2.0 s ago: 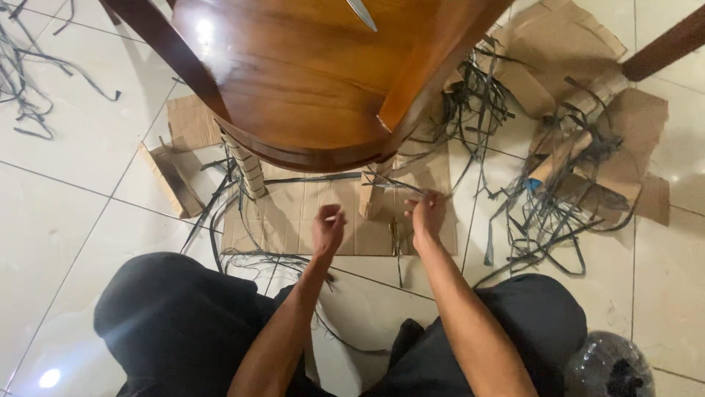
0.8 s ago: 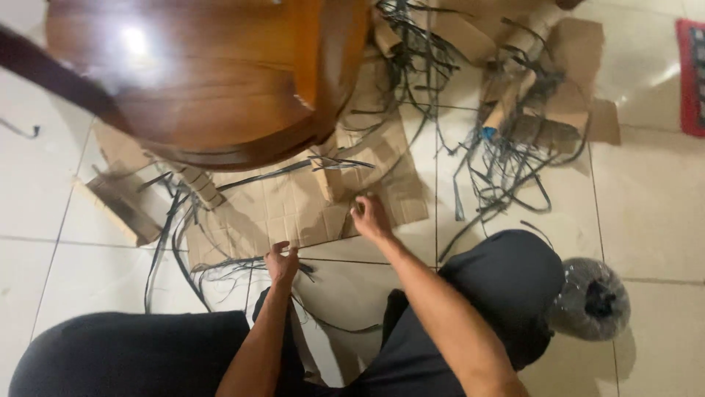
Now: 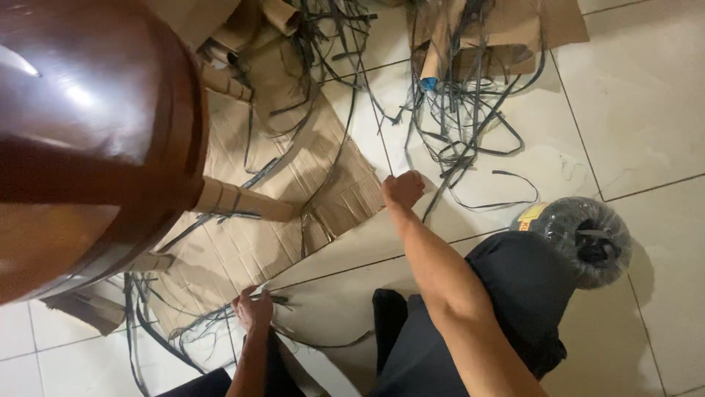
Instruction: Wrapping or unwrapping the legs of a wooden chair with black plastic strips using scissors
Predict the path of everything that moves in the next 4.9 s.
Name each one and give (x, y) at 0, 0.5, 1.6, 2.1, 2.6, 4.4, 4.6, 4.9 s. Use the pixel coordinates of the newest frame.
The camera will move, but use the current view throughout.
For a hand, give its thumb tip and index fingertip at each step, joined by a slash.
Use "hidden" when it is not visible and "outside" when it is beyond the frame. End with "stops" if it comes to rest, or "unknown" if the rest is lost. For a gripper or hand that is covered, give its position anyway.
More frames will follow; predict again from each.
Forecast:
tangled bundle of black plastic strips: (326, 26) (326, 26) (326, 26) (326, 26) (326, 26) (315, 99) (319, 93) (321, 100)
long black plastic strip: hidden (439, 158) (379, 170) (375, 166) hidden hidden hidden hidden
left hand: (265, 290)/(255, 288) (263, 291)/(252, 292) (275, 283)/(260, 281) (289, 283)/(269, 273) (354, 217)/(320, 205) (362, 201)/(355, 214) (354, 181)/(344, 196) (345, 213)/(316, 196)
right hand: (393, 178)/(406, 179) (421, 169)/(431, 161) (354, 206)/(354, 208) (353, 211)/(369, 200) (349, 141)/(356, 116) (318, 125)/(315, 110) (324, 118)/(331, 108) (327, 115)/(338, 100)

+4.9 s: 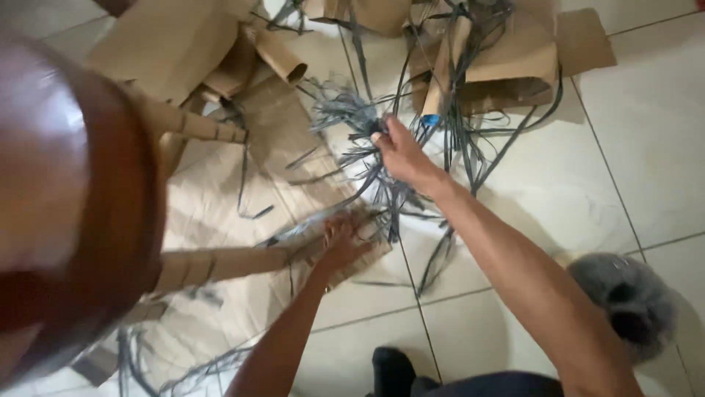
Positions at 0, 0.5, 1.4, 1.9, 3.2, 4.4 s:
tangled bundle of black plastic strips: (361, 127) (350, 225) (424, 230) stops
left hand: (376, 247)/(346, 220) (328, 329)/(325, 316) (348, 315)/(343, 304) (328, 333)/(324, 318) outside (22, 349)/(125, 279)
right hand: (369, 138)/(385, 118) (371, 243)/(376, 223) (430, 250)/(427, 242) (431, 250)/(447, 239) (433, 240)/(464, 217) (431, 137)/(444, 119)

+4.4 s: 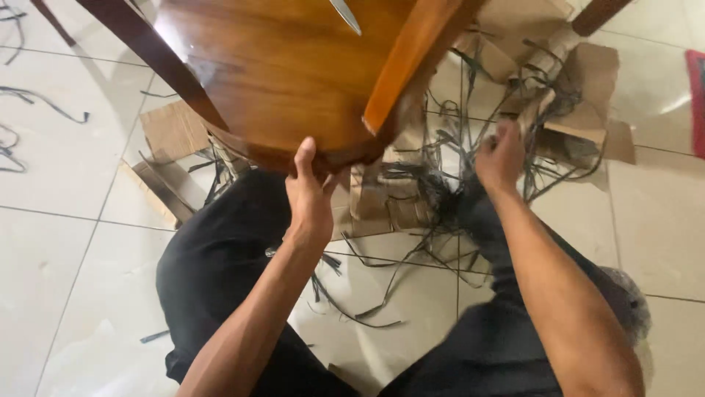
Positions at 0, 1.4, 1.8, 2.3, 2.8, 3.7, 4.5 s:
short black plastic strip: hidden (436, 215) (426, 215) (408, 195) (367, 196) (355, 217) (359, 220)
left hand: (306, 134)/(308, 142) (301, 163)/(319, 153) (299, 163)/(308, 148) (294, 159)/(304, 164) (334, 205)/(338, 196) (357, 213)/(359, 214) (360, 213)/(360, 216)
right hand: (486, 131)/(494, 124) (442, 214)/(444, 220) (424, 219)/(421, 224) (411, 197)/(411, 202) (378, 189)/(378, 187) (359, 228)/(353, 224) (367, 215)/(364, 217)

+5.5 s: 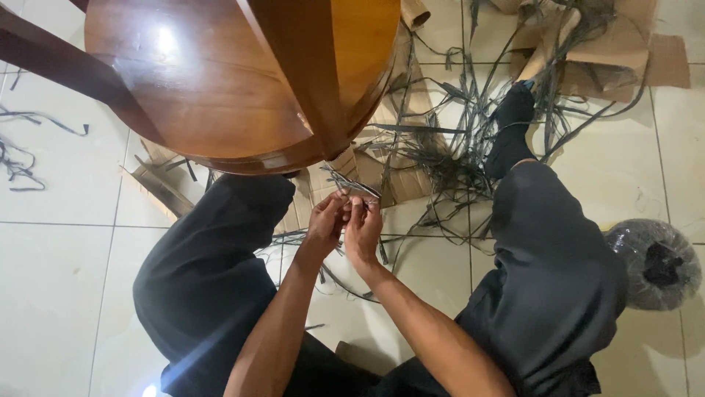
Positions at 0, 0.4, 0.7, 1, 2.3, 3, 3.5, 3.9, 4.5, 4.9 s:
short black plastic strip: (347, 202) (344, 203) (349, 200) (355, 201) (342, 200) (344, 201) (344, 199) (343, 197) (340, 200) (337, 190)
left hand: (343, 195)/(345, 193) (342, 194)/(344, 194) (345, 200)/(348, 201) (354, 198)/(354, 202) (336, 196)/(339, 204) (339, 196)/(341, 205) (329, 194)/(333, 207) (321, 191)/(327, 199) (311, 193)/(321, 202) (299, 184)/(306, 197)
right hand: (356, 198)/(351, 206) (351, 202)/(347, 207) (355, 192)/(351, 195) (367, 188)/(364, 188) (341, 198)/(336, 196) (343, 197)/(343, 197) (356, 193)/(357, 192) (370, 186)/(370, 189) (359, 193)/(366, 192) (369, 176)/(375, 178)

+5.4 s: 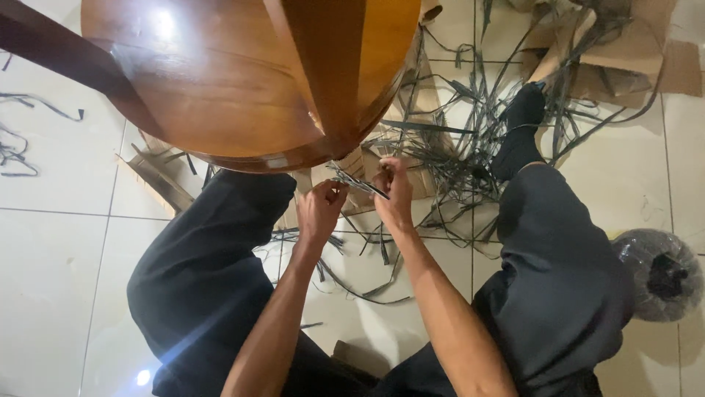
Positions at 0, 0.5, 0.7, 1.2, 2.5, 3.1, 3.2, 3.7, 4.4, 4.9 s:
short black plastic strip: (358, 184) (352, 187) (351, 187) (348, 193) (349, 189) (345, 191) (346, 192) (350, 192) (348, 178) (348, 178)
left hand: (347, 190)/(343, 191) (343, 190)/(345, 193) (343, 189)/(343, 191) (347, 191)/(347, 191) (346, 190)/(348, 192) (337, 188)/(343, 190) (339, 191)/(341, 185) (341, 189)/(342, 190) (333, 190)/(329, 187) (329, 201)/(324, 195)
right hand: (380, 173)/(381, 163) (361, 189)/(365, 186) (359, 190)/(362, 192) (356, 200)/(356, 198) (351, 192)/(349, 189) (349, 200)/(348, 188) (349, 192)/(347, 188) (359, 187)/(358, 185) (402, 194)/(403, 186) (424, 175)/(429, 167)

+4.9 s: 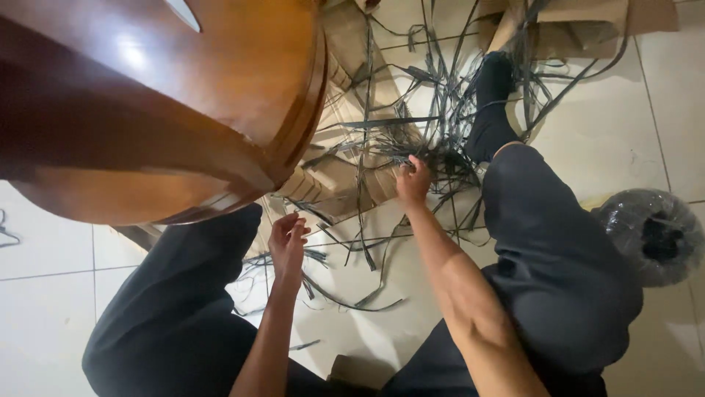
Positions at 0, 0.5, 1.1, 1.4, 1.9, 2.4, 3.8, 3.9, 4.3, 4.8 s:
short black plastic strip: hidden hidden hidden hidden hidden (449, 153) (339, 154) (332, 161) (323, 171) (325, 195)
left hand: (301, 221)/(295, 215) (303, 226)/(299, 218) (303, 227)/(298, 222) (306, 228)/(300, 222) (304, 229)/(299, 223) (299, 232)/(295, 226) (291, 200)/(289, 186) (290, 188)/(286, 172) (306, 187)/(306, 185) (302, 202)/(308, 201)
right hand: (404, 168)/(408, 157) (373, 186)/(375, 170) (413, 174)/(418, 162) (401, 185)/(409, 173) (368, 194)/(367, 186) (438, 156)/(449, 142) (350, 159)/(341, 156) (344, 159)/(334, 158) (330, 164)/(325, 162) (348, 191)/(350, 190)

